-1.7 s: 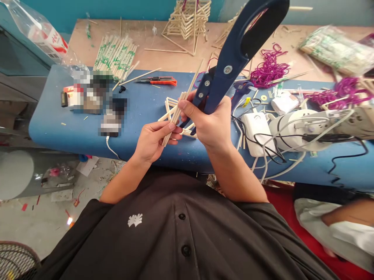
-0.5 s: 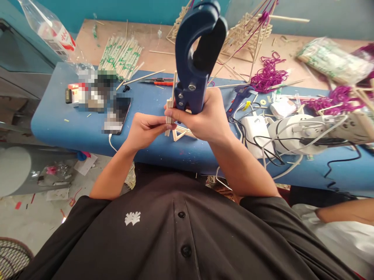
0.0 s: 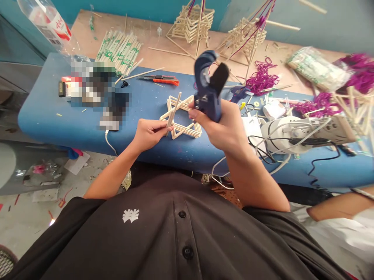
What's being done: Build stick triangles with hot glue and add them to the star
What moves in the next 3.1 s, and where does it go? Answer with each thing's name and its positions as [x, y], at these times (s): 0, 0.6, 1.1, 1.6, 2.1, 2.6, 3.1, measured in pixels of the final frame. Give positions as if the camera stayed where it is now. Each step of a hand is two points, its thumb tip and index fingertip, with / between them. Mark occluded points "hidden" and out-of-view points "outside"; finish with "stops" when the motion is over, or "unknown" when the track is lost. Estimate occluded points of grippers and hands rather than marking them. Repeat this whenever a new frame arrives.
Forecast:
blue pipe cutter: [209, 89] [208, 108] [197, 110] [197, 117] [196, 117] [196, 90] [223, 24]
thin wooden stick: [173, 114] [176, 111] [178, 115] [180, 116] [180, 114] [174, 103] [169, 72]
left hand: [174, 128]/[174, 128] [173, 127]/[174, 128] [173, 130]/[175, 130] [174, 131]/[174, 133] [173, 129]/[174, 132] [169, 117]/[167, 126] [174, 76]/[169, 78]
right hand: [190, 113]/[190, 112] [209, 128]/[210, 115] [205, 137]/[206, 123] [204, 141]/[210, 129] [206, 139]/[215, 129] [202, 118]/[217, 104] [214, 72]/[237, 51]

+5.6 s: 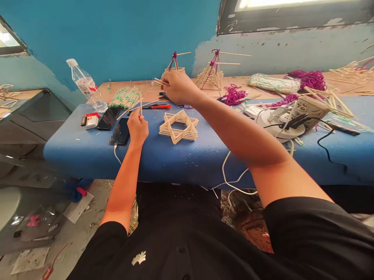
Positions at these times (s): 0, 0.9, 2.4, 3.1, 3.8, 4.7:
stacked wooden stick star: [179, 127] [188, 116] [193, 116] stops
thin wooden stick: [141, 106] [149, 109] [148, 126] [147, 129] stops
thin wooden stick: [160, 81] hidden [160, 124] [166, 129] stops
thin wooden stick: [159, 83] hidden [159, 125] [155, 135] [158, 141] [158, 139]
left hand: [141, 117]/[144, 111] [146, 117]/[149, 116] [143, 133]/[148, 130] [138, 143]/[137, 137] [139, 141]/[139, 141] [139, 141]/[140, 138]
right hand: [165, 89]/[162, 93] [200, 121]/[197, 119] [166, 129]/[164, 128] [163, 133]/[159, 133] [175, 139]/[174, 136] [176, 137]/[173, 136]

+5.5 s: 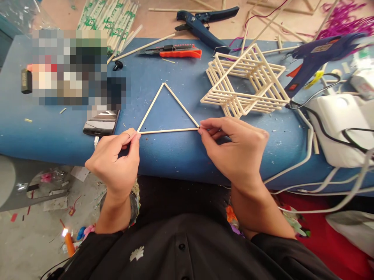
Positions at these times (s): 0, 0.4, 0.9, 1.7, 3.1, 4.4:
blue hot glue gun: [318, 56] [318, 56] [318, 56] [318, 56] [318, 56] outside
left hand: [135, 133]/[136, 132] [134, 132]/[136, 132] [135, 131]/[136, 132] [135, 131]/[134, 131] [160, 157]/[166, 151] [186, 151]/[189, 147]
right hand: [204, 129]/[199, 127] [205, 128]/[199, 126] [205, 127]/[198, 126] [205, 127]/[199, 126] [262, 141]/[266, 142] outside

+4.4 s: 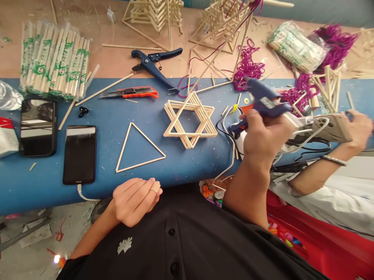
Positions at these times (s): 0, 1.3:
blue hot glue gun: [264, 101] [285, 87]
left hand: [157, 187]/[158, 185] [158, 178]/[160, 177]
right hand: [254, 115]/[253, 113] [284, 96]/[289, 88]

